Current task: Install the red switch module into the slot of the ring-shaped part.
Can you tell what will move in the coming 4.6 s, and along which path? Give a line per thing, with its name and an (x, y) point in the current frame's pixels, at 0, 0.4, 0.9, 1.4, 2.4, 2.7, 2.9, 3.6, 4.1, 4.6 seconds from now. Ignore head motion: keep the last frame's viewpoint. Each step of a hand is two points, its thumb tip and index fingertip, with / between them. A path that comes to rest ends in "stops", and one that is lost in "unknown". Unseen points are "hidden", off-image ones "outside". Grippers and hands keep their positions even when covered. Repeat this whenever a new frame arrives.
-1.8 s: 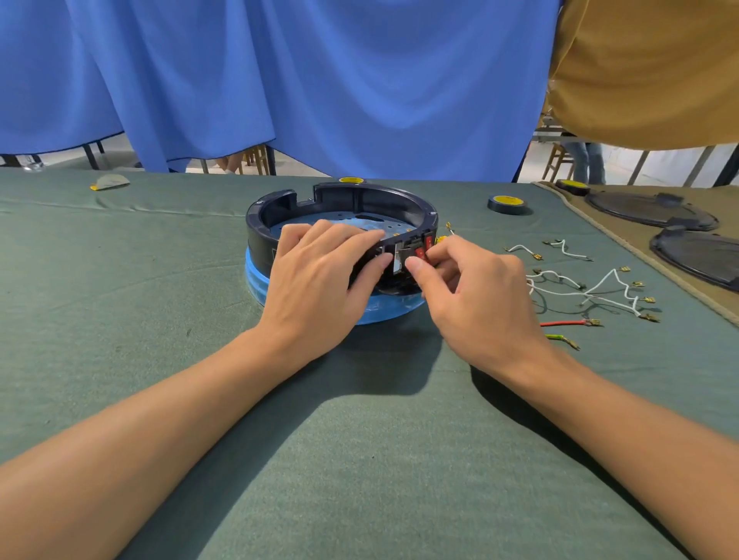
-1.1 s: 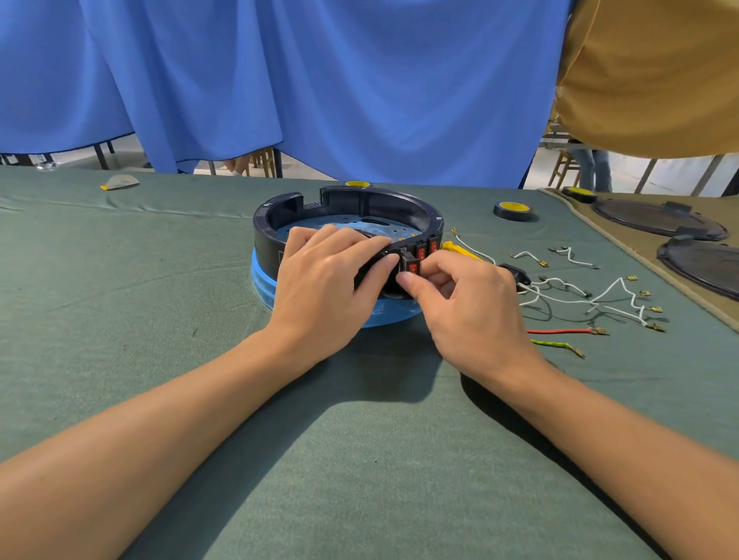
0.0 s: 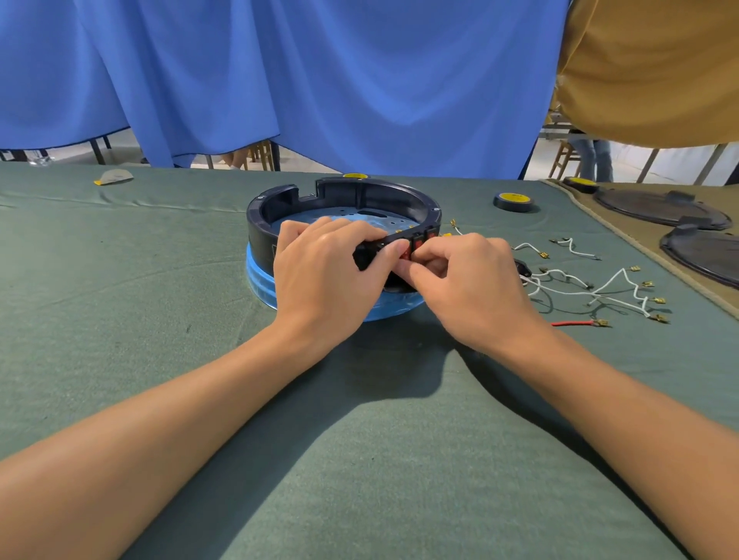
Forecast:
red switch module: hidden hidden hidden (485, 335) (428, 258) (436, 244) (456, 245) (404, 259) (398, 263) (395, 265)
left hand: (405, 232)/(387, 235) (401, 231)/(387, 238) (394, 258)/(380, 235) (406, 242)/(373, 247) (397, 245)/(403, 248) (395, 255)/(414, 246) (383, 246)/(393, 230) (376, 239)/(378, 244) (377, 237)/(381, 246) (395, 239)/(382, 244)
right hand: (394, 253)/(406, 275) (413, 265)/(412, 271) (410, 261)/(414, 268) (482, 266)/(494, 279) (417, 281)/(421, 243) (413, 262)/(428, 223) (416, 242)/(453, 248) (392, 269)/(409, 250) (377, 271)/(402, 255) (408, 256)/(394, 241)

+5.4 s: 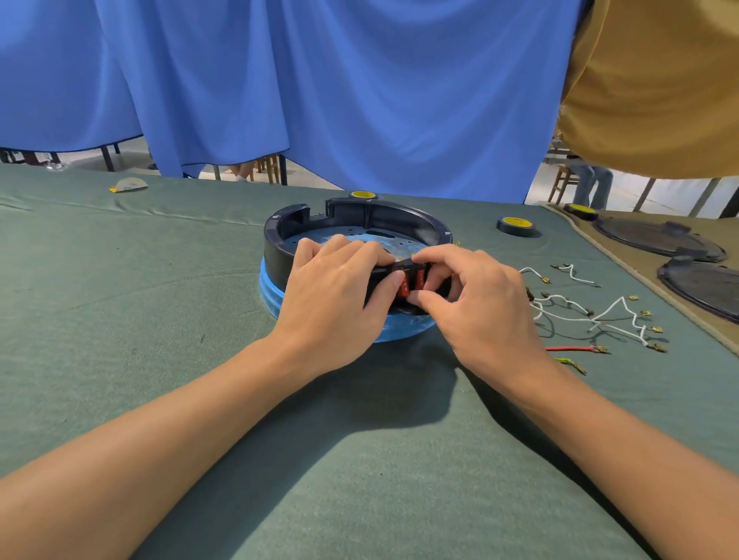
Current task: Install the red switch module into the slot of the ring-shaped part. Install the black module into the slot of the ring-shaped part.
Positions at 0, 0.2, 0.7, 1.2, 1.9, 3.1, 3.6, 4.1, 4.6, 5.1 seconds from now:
black and blue ring-shaped housing: (357, 262) (357, 261) (358, 262) (358, 262) (351, 252) (346, 252) (347, 256) (351, 268) stops
red switch module: (402, 288) (402, 286) (306, 214) stops
black socket module: (527, 294) (527, 294) (516, 289) (507, 286) (483, 256) (476, 259) (469, 252) (447, 224) (427, 237) (429, 237)
left hand: (400, 270)/(388, 266) (398, 273)/(385, 267) (398, 264)/(383, 270) (400, 264)/(400, 254) (442, 247)/(416, 243) (404, 252)/(380, 261) (442, 240)/(417, 257) (423, 203)/(408, 234) (430, 224)/(431, 240) (426, 229)/(427, 240)
right hand: (410, 290)/(409, 258) (412, 288)/(407, 254) (479, 259)/(469, 249) (500, 280)/(502, 282) (474, 267)/(489, 235) (462, 279)/(469, 238) (464, 280)/(468, 235) (430, 240)/(448, 208) (429, 234)/(419, 227) (431, 228)/(423, 226)

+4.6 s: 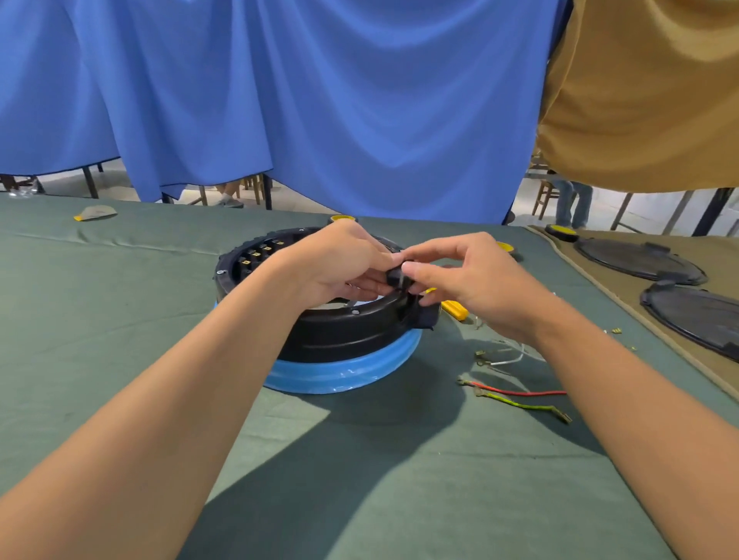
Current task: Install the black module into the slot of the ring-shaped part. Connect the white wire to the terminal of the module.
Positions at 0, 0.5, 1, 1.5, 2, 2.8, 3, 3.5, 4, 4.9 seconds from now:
branched white wire with brass terminals: (503, 359) (503, 359) (503, 359) (503, 359) (503, 359) (503, 359) (503, 359) (525, 352) (521, 332) (475, 250)
left hand: (404, 260)/(405, 276) (400, 264)/(401, 276) (396, 269)/(405, 279) (395, 279)/(404, 283) (386, 285)/(384, 281) (419, 307)/(424, 245) (422, 302)/(424, 237) (427, 303)/(424, 244) (432, 304)/(422, 247) (442, 284)/(451, 296)
right hand: (402, 273)/(392, 264) (405, 265)/(396, 263) (404, 266)/(395, 263) (406, 273)/(403, 261) (403, 280)/(404, 266) (466, 285)/(457, 285) (449, 319)/(440, 322) (516, 326)/(502, 333) (509, 295)/(505, 306) (480, 179)/(466, 193)

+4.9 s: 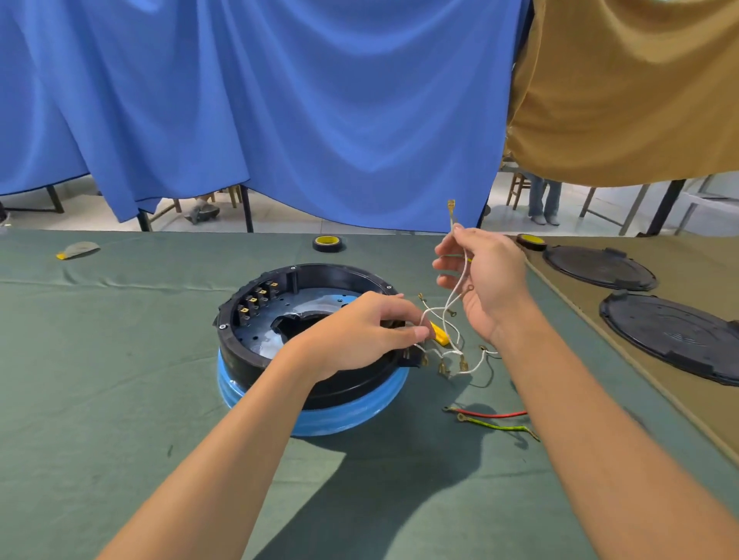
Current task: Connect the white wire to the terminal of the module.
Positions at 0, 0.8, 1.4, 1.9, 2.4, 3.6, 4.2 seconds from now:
branched white wire with brass terminals: (453, 300) (388, 279) (363, 258) (347, 289) (299, 307) (306, 328) (305, 323)
left hand: (426, 326)/(434, 335) (350, 274)/(352, 265) (353, 239)/(358, 243) (268, 213)/(281, 237) (263, 282)/(272, 270) (262, 278)/(271, 261) (262, 277)/(270, 264)
right hand: (454, 229)/(442, 245) (434, 277)/(420, 282) (367, 250)/(357, 235) (318, 251)/(308, 263) (292, 288)/(286, 297) (292, 302)/(289, 301) (288, 297)/(285, 301)

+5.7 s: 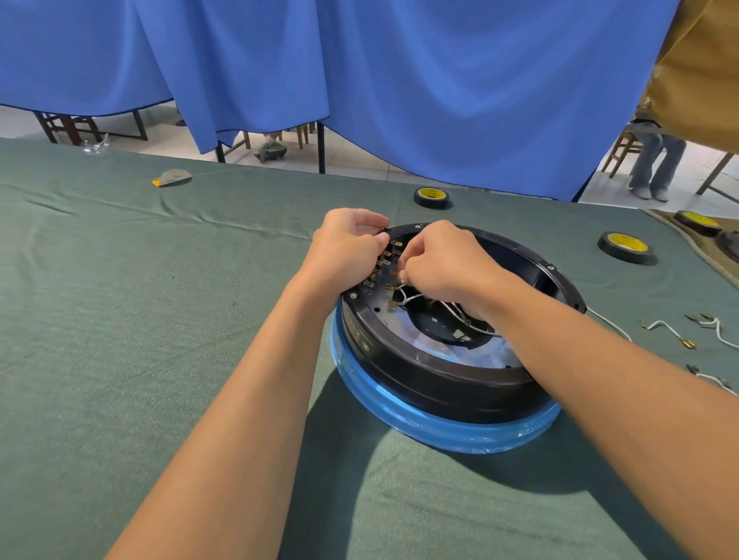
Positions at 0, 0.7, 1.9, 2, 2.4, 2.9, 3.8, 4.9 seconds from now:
branched white wire with brass terminals: (445, 307) (402, 296) (423, 303) (425, 306) (399, 299) (401, 297) (399, 297) (425, 301)
left hand: (381, 233)/(388, 221) (381, 235)/(383, 219) (381, 235)/(367, 244) (381, 234)/(369, 241) (380, 236)/(374, 240) (380, 236)/(374, 237) (374, 241)/(353, 240) (385, 231)/(360, 221)
right hand: (405, 266)/(393, 272) (399, 261)/(396, 256) (403, 265)/(384, 264) (401, 268)/(385, 269) (381, 279)/(378, 275) (384, 274)/(384, 273) (388, 280)/(383, 276) (398, 268)/(386, 264)

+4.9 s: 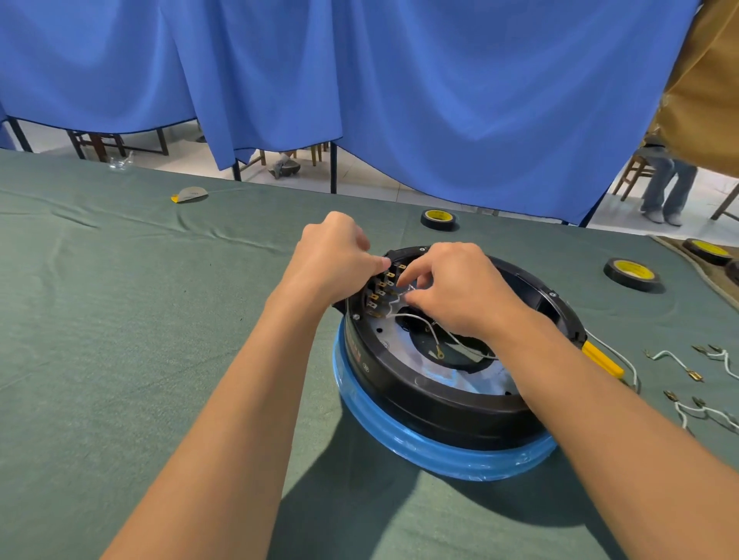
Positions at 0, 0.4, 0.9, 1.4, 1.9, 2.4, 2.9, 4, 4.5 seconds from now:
left hand: (390, 253)/(366, 243) (387, 260)/(376, 265) (386, 260)/(386, 246) (388, 257)/(385, 247) (381, 284)/(361, 264) (376, 279)/(353, 270) stops
right hand: (402, 290)/(390, 285) (408, 287)/(388, 287) (420, 280)/(414, 277) (411, 278)/(406, 278) (378, 310)/(372, 307) (375, 308)/(372, 312) (373, 315)/(374, 313) (376, 309)/(377, 316) (379, 305)/(370, 309)

